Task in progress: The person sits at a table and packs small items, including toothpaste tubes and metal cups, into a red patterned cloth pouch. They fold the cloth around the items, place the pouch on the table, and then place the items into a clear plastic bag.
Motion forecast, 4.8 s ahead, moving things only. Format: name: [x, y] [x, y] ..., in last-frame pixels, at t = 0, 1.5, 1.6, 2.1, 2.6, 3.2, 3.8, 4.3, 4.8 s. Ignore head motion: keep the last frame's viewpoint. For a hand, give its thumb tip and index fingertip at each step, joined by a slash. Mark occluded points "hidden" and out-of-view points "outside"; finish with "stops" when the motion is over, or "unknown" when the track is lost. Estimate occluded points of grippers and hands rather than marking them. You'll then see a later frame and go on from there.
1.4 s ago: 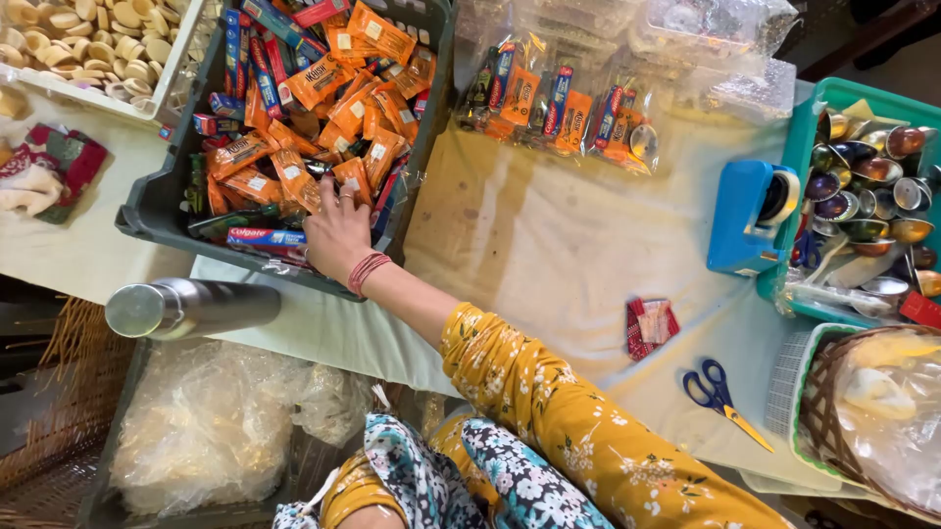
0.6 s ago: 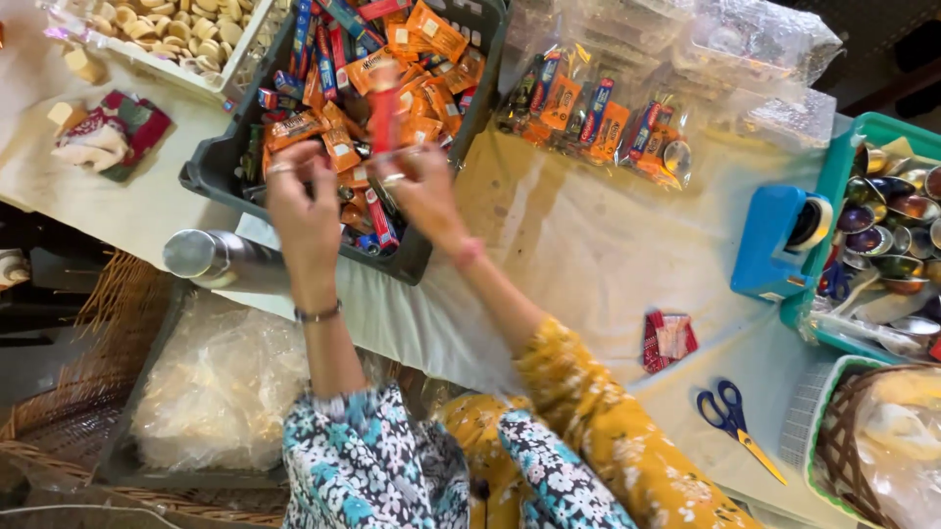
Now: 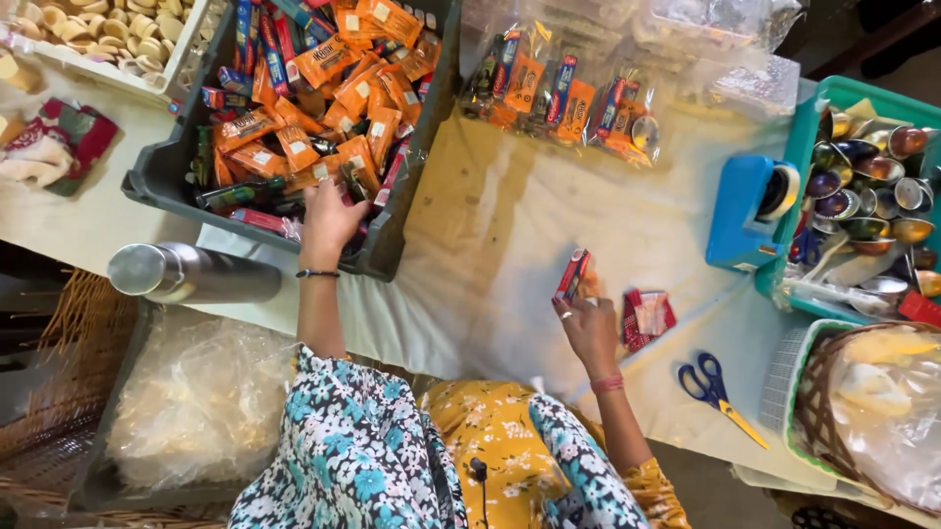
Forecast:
blue and red Colgate toothpaste box: [578, 275] [577, 254] [575, 256] [575, 270] [576, 282] stops
red toothpaste box: [568, 275] [544, 255] [542, 255] [540, 200] [351, 152] stops
orange sachets: [350, 162] [420, 197] [367, 171] [392, 125] stops
left hand: [364, 204]/[331, 184] [427, 201]/[417, 164] [371, 176]/[353, 134] [359, 189]/[310, 164] [301, 153]/[273, 140] [326, 101]/[301, 45] [366, 104]/[355, 74] [581, 280]/[573, 242] [587, 289]/[591, 257]
right hand: [557, 306]/[573, 306] [538, 287]/[563, 265] [542, 285]/[562, 267] [540, 232]/[543, 225] [491, 274]/[497, 243] [545, 297]/[576, 264] [552, 302]/[583, 272] [765, 270]/[794, 260] [825, 218]/[867, 198]

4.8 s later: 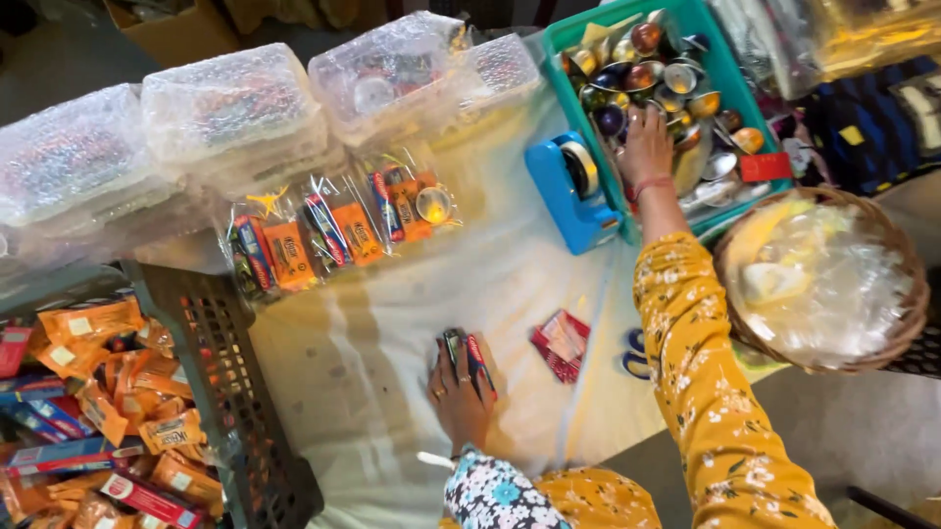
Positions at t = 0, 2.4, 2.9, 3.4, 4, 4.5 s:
red patterned cloth: [560, 344] [459, 293] [456, 295] [477, 290] [461, 298] [447, 343]
small dark green bottle: [451, 354] [440, 457] stops
right hand: [618, 139]/[634, 103] [447, 334]/[444, 308] [448, 334]/[441, 308] [461, 328]/[459, 306] [454, 340]/[444, 319] [455, 356]/[446, 337]

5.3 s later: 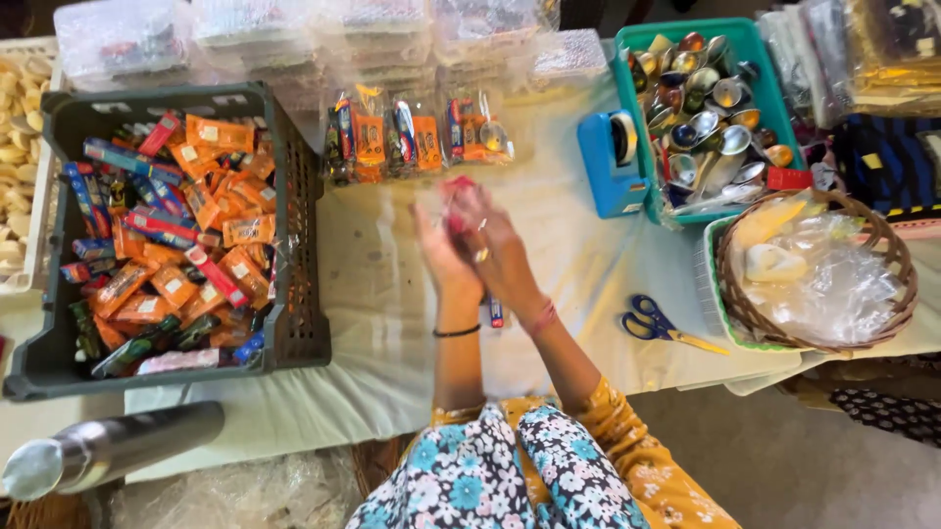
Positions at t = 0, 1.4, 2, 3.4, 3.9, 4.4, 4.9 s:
red patterned cloth: [462, 203] [492, 257] [499, 254] [490, 261] [495, 252] [480, 259] [483, 221]
small shiny metal cup: [457, 220] [475, 228] [480, 235] [479, 233] [478, 238] [474, 221] [476, 230]
left hand: [413, 206]/[458, 188] [453, 223]/[466, 205] [495, 249]/[488, 221] [477, 245]/[469, 221] [481, 254]/[479, 236] [465, 239]/[460, 201] [470, 226]/[477, 220]
right hand: [464, 232]/[452, 207] [502, 238]/[503, 226] [510, 235]/[506, 233] [504, 243]/[501, 247] [508, 239]/[504, 239] [497, 254]/[492, 246] [494, 257]/[490, 230]

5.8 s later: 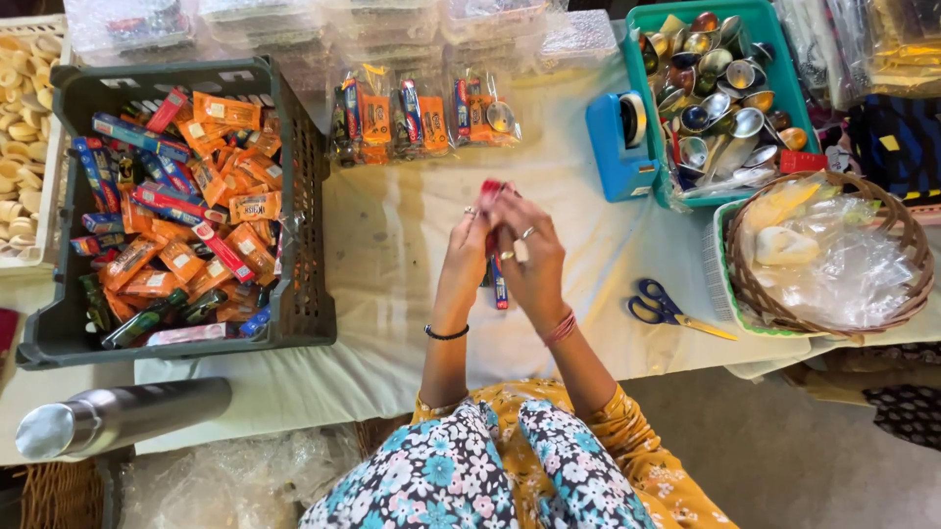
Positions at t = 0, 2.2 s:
red patterned cloth: [493, 197] [519, 282]
right hand: [505, 227]/[501, 200] [541, 247]/[526, 241]

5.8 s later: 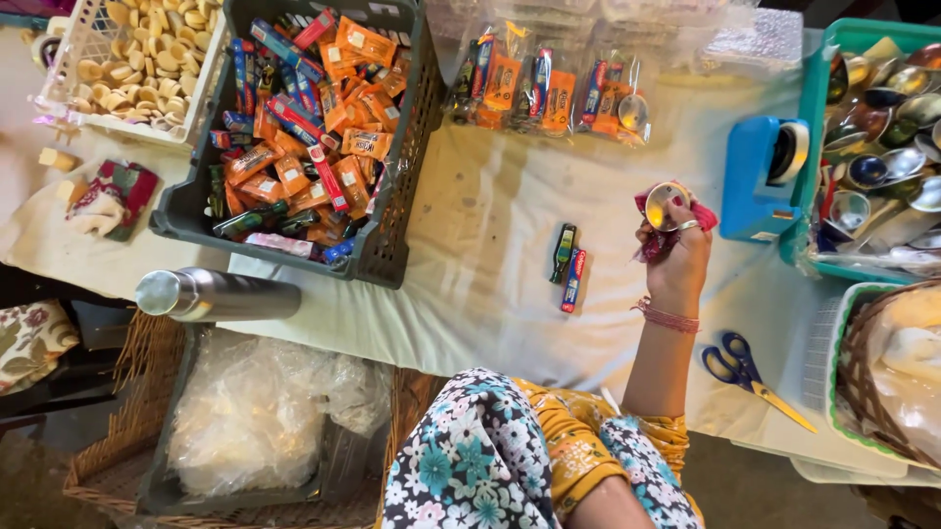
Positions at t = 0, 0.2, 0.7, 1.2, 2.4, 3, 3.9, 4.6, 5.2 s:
red patterned cloth: [665, 232] [662, 231] [672, 227] [664, 229] [616, 211] [581, 200] [565, 215] [601, 238] [581, 224]
small shiny metal cup: [666, 206] [664, 206] [675, 205] [670, 206] hidden [547, 221] [550, 214] [573, 229] [570, 242]
right hand: [674, 204]/[673, 191] [676, 203]/[671, 193] [685, 203]/[681, 190] [681, 203]/[673, 188] [630, 217]/[609, 187] [574, 236]/[568, 198] [587, 245]/[585, 198] [611, 230]/[605, 223] [603, 231]/[600, 219]

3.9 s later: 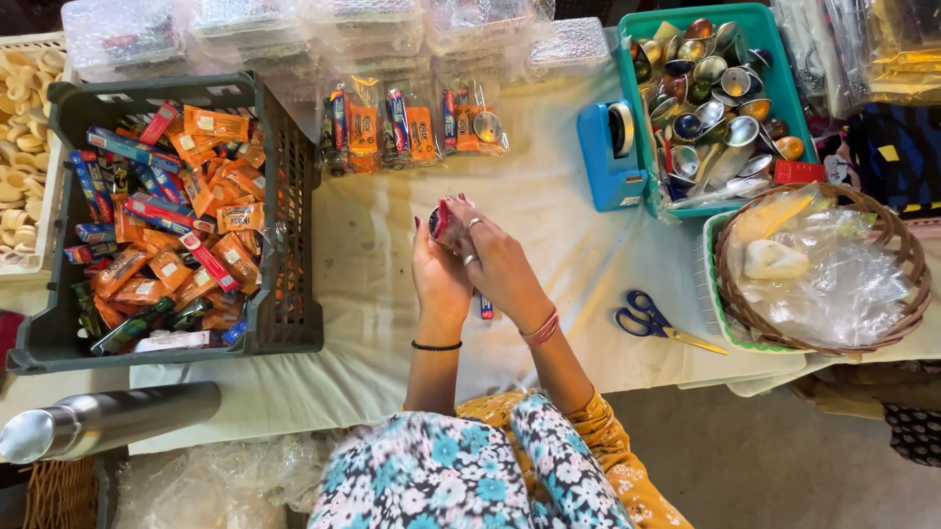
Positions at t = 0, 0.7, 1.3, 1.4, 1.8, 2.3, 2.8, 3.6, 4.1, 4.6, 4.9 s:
red patterned cloth: [443, 219] [483, 231] [463, 224] [461, 221] [465, 225] [488, 213] [465, 226] [444, 220] [431, 205] [430, 200] [429, 194]
small shiny metal cup: [435, 223] [458, 231] [460, 243] [461, 242] [465, 244] [455, 227] [447, 238] [442, 234] [438, 225] [428, 208] [440, 208]
left hand: [426, 221]/[453, 201] [479, 240]/[462, 221] [479, 243]/[462, 223] [479, 245]/[465, 225] [483, 248]/[466, 227] [474, 239]/[451, 222] [476, 242]/[455, 225] [438, 229]/[443, 202] [428, 228]/[436, 208] [428, 222]/[432, 197] [444, 226]/[435, 194]
right hand: [471, 240]/[453, 199] [489, 222]/[483, 217] [482, 225]/[477, 215] [483, 221]/[478, 213] [488, 221]/[484, 216] [495, 208]/[488, 201] [486, 230]/[475, 217] [468, 230]/[457, 209] [441, 240]/[433, 206] [435, 273]/[434, 203] [436, 256]/[440, 187]

